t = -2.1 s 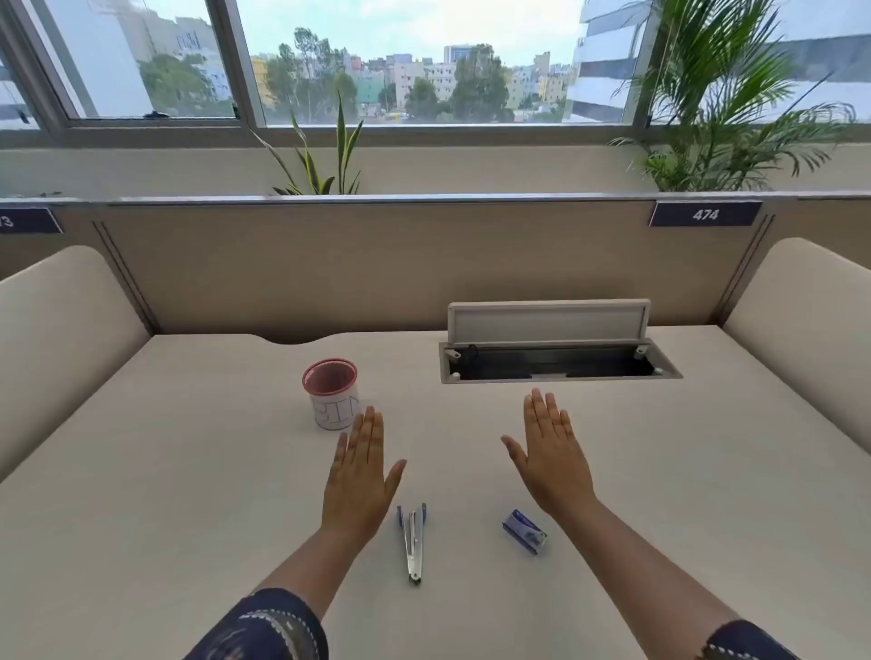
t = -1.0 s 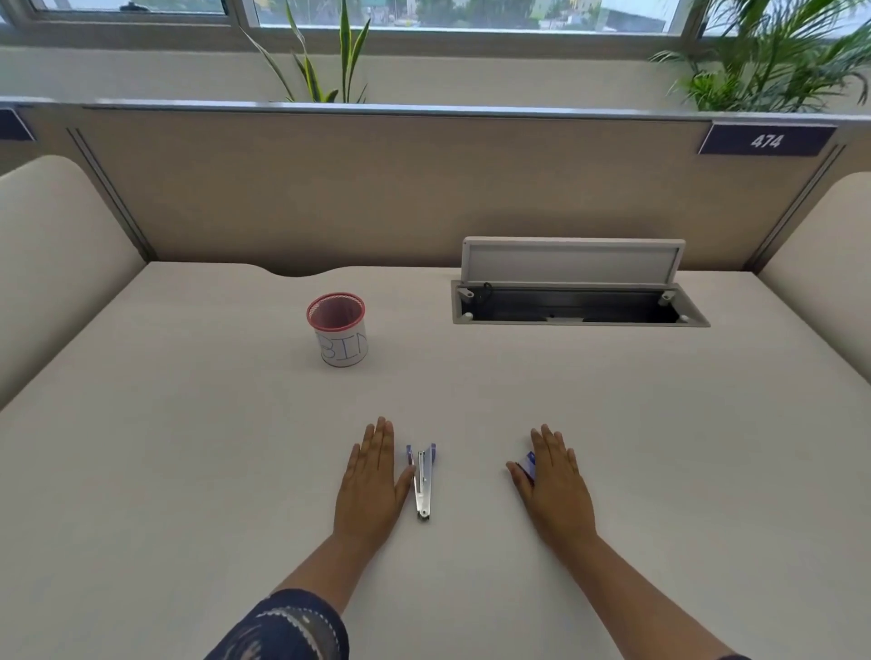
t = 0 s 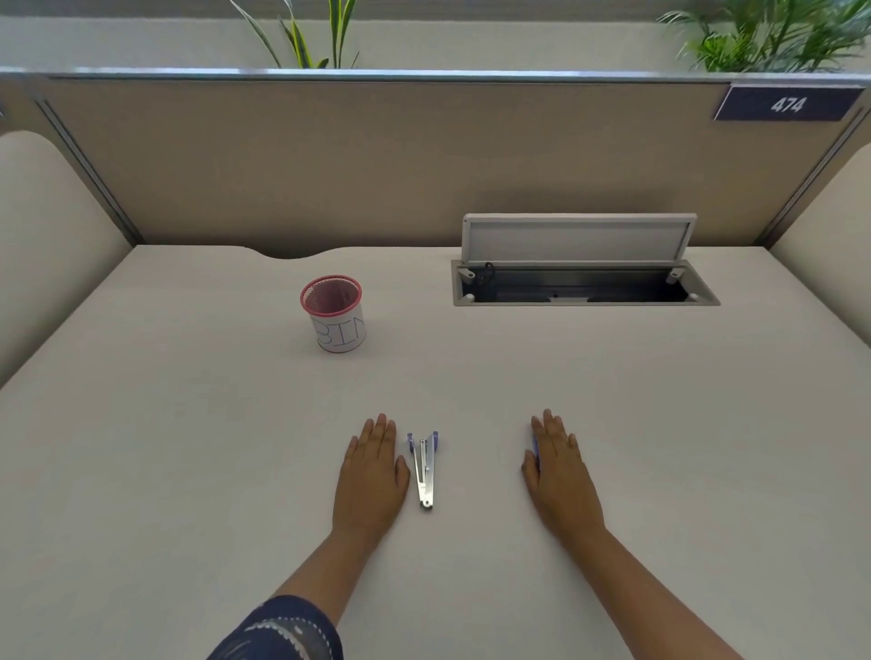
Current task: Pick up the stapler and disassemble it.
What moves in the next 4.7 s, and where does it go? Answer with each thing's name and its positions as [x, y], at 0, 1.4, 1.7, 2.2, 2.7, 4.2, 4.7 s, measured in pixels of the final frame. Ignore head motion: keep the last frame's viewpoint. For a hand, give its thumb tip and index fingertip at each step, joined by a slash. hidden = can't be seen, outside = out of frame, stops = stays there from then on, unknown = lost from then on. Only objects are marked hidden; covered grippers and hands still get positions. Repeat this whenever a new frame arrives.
silver and blue stapler: [425, 471] [424, 467] [433, 450] [466, 445] [461, 438] [456, 429] [460, 428]
right hand: [531, 448]/[536, 412] [405, 455]/[445, 447] [423, 448]/[443, 454] [460, 442]/[464, 438] [452, 401]/[438, 393] [423, 434]/[432, 402] [426, 429]/[440, 394]

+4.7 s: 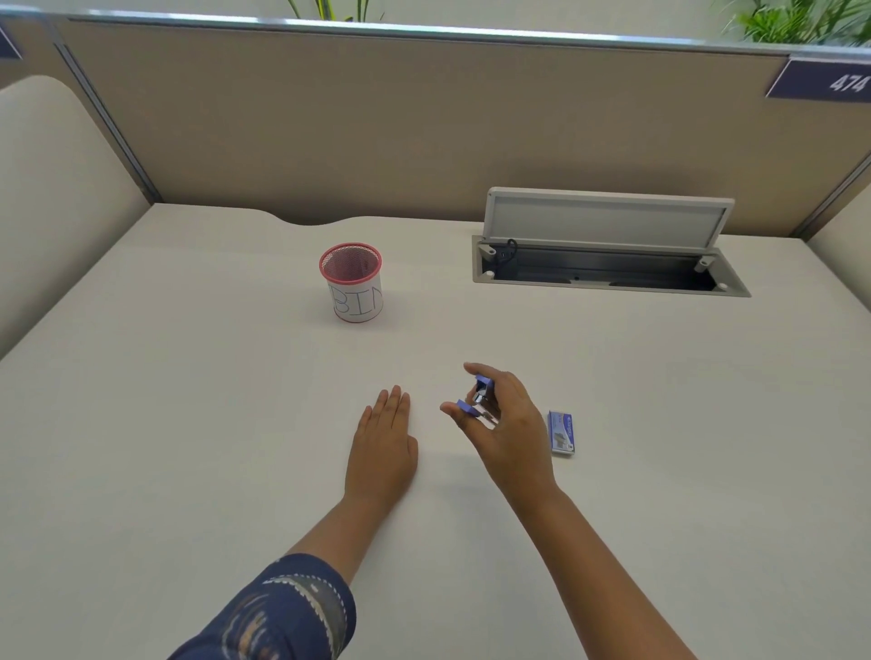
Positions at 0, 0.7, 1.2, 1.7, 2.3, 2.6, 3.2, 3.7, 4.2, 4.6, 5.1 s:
silver and blue stapler: [480, 403] [485, 403] [476, 401] [475, 391] [488, 395] [505, 391] [487, 427] [486, 430] [482, 433] [480, 438] [489, 434]
left hand: [399, 430]/[399, 385] [399, 430]/[399, 385] [399, 430]/[399, 385] [398, 432]/[399, 388] [412, 415]/[424, 385] [462, 400]/[476, 393] [481, 407]/[485, 412] [481, 410]/[481, 417] [480, 418]/[506, 431] [477, 421]/[505, 434] [463, 405]/[465, 405]
right hand: [447, 402]/[462, 368] [455, 397]/[466, 374] [447, 404]/[470, 371] [447, 391]/[469, 364] [461, 394]/[481, 378] [482, 371]/[490, 374] [485, 397]/[478, 384] [481, 404]/[472, 395] [483, 407]/[469, 399] [479, 411]/[467, 403] [492, 388]/[486, 374]

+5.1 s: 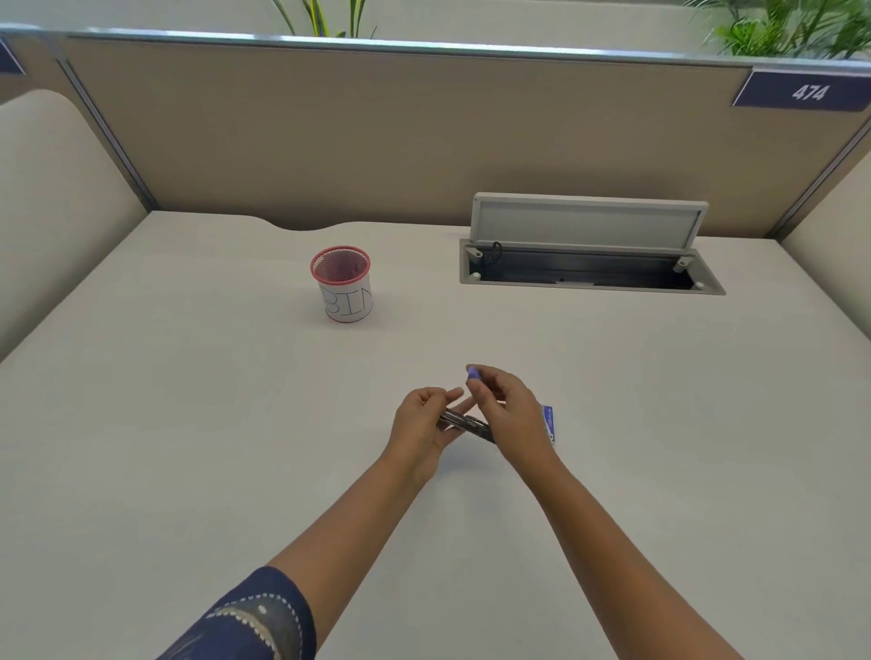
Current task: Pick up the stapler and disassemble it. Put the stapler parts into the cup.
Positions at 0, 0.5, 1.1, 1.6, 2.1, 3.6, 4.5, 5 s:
silver and blue stapler: [471, 423] [466, 407] [453, 415] [438, 423] [438, 417] [440, 390] [447, 414] [445, 415]
left hand: [447, 397]/[448, 396] [414, 381]/[408, 373] [410, 367]/[409, 369] [403, 369]/[434, 379] [434, 378]/[434, 380] [387, 359]/[419, 361] [365, 342]/[429, 338] [371, 348]/[430, 350]
right hand: [473, 379]/[467, 366] [519, 386]/[515, 378] [472, 455]/[478, 455] [440, 451]/[436, 462] [439, 441]/[435, 446] [461, 415]/[448, 409] [471, 436]/[471, 410] [451, 433]/[452, 425]

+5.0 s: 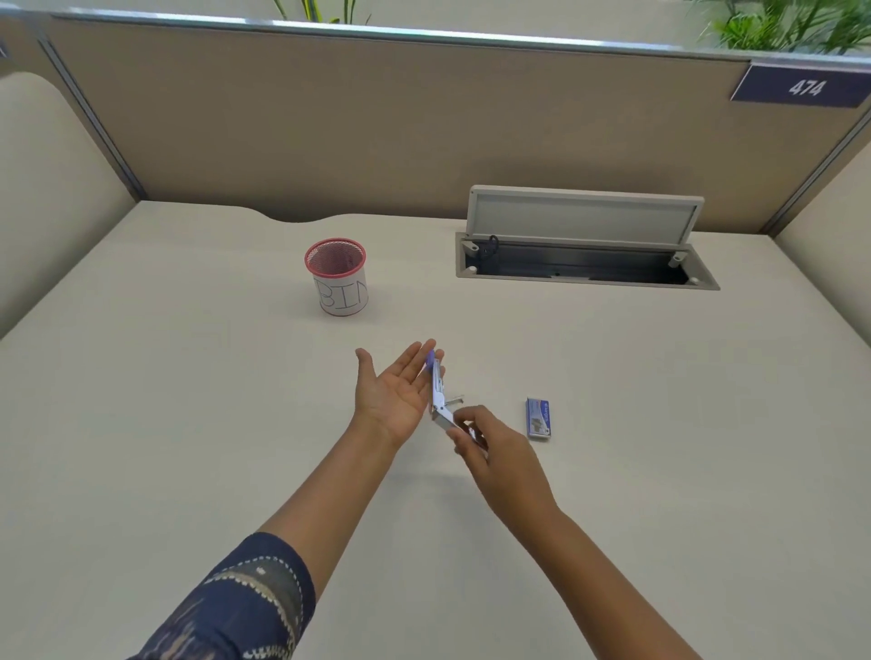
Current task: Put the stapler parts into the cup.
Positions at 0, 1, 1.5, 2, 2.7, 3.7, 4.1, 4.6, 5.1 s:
silver and blue stapler: [442, 410] [439, 424] [434, 431] [475, 420] [486, 428] [473, 444] [470, 431] stops
left hand: [367, 341]/[427, 343] [379, 398]/[394, 384] [381, 399]/[392, 388] [379, 400]/[391, 389] [379, 402]/[391, 390] [354, 419]/[369, 396] [348, 422]/[355, 399] stops
right hand: [448, 427]/[449, 420] [465, 442]/[447, 404] [452, 450]/[439, 415] [460, 414]/[460, 393] [494, 425]/[482, 448] [484, 428]/[496, 456] [428, 430]/[422, 424] [392, 437]/[401, 429] [394, 431]/[400, 428]

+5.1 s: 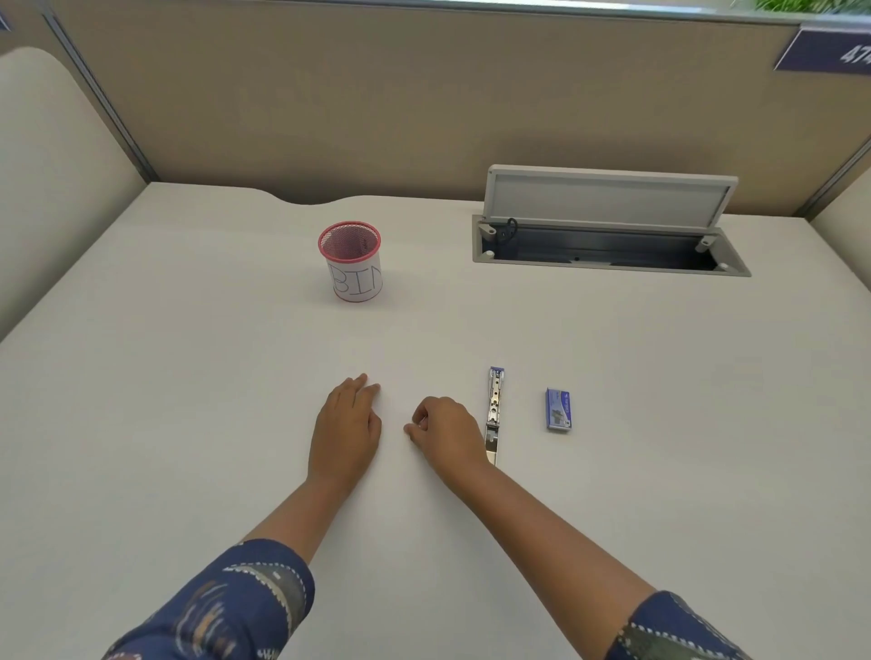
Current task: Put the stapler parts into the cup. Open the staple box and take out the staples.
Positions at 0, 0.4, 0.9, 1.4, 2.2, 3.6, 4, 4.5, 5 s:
small blue staple box: [558, 410] [558, 410] [558, 410] hidden hidden [558, 408] [527, 411] [508, 400] [512, 404]
tiny bent staple piece: [412, 425] [420, 408] [397, 303] [355, 236] hidden hidden hidden hidden hidden
left hand: [364, 413]/[370, 387] [364, 416]/[371, 390] [358, 403]/[339, 381] [359, 407]/[342, 386] [358, 396]/[343, 388] [381, 393]/[370, 377] [516, 388]/[501, 383] [487, 374]/[485, 391] [480, 370]/[482, 397]
right hand: [410, 421]/[416, 418] [417, 408]/[422, 414] [394, 302]/[402, 310] [355, 235]/[364, 241] [373, 236]/[378, 239] [543, 421]/[569, 404] [510, 430]/[541, 407] [514, 430]/[543, 410] [516, 433]/[537, 414]

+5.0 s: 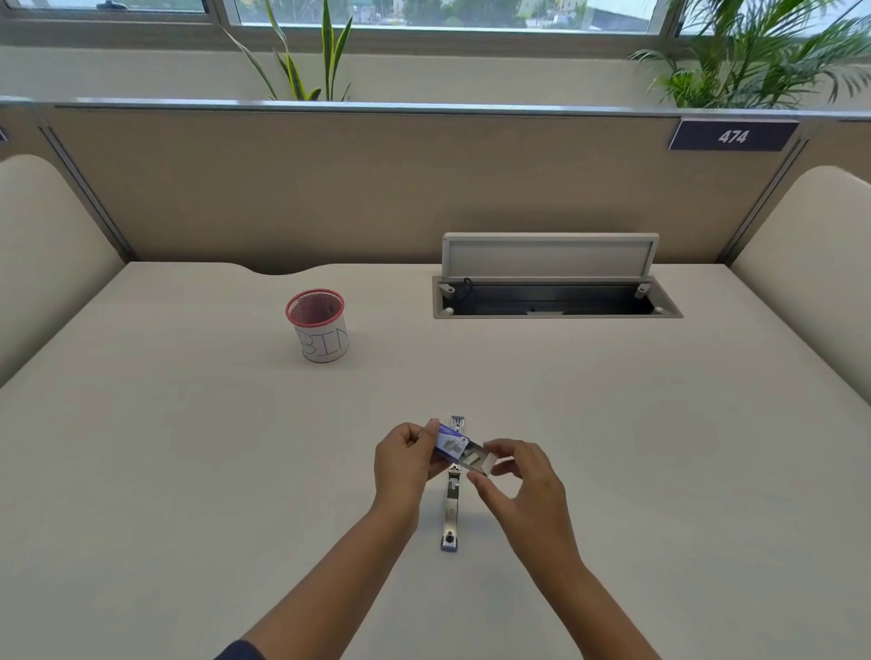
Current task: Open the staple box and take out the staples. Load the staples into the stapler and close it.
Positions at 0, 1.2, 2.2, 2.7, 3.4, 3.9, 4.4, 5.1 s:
small blue staple box: [461, 448] [457, 458] [446, 451] [448, 454] [446, 455] [445, 455] [456, 458] [532, 460]
strip of staples: hidden hidden hidden [472, 455] [503, 446] hidden hidden [557, 521]
left hand: [433, 419]/[436, 444] [436, 436]/[442, 458] [430, 432]/[437, 449] [430, 433]/[438, 451] [418, 436]/[424, 449] [418, 439]/[420, 446] [443, 442]/[446, 440] [404, 482]/[414, 484]
right hand: [467, 475]/[482, 455] [476, 461]/[479, 463] [469, 456]/[467, 460] [482, 451]/[473, 452] [518, 445]/[509, 441] [476, 456]/[464, 455] [467, 462]/[469, 464] [534, 456]/[551, 478]

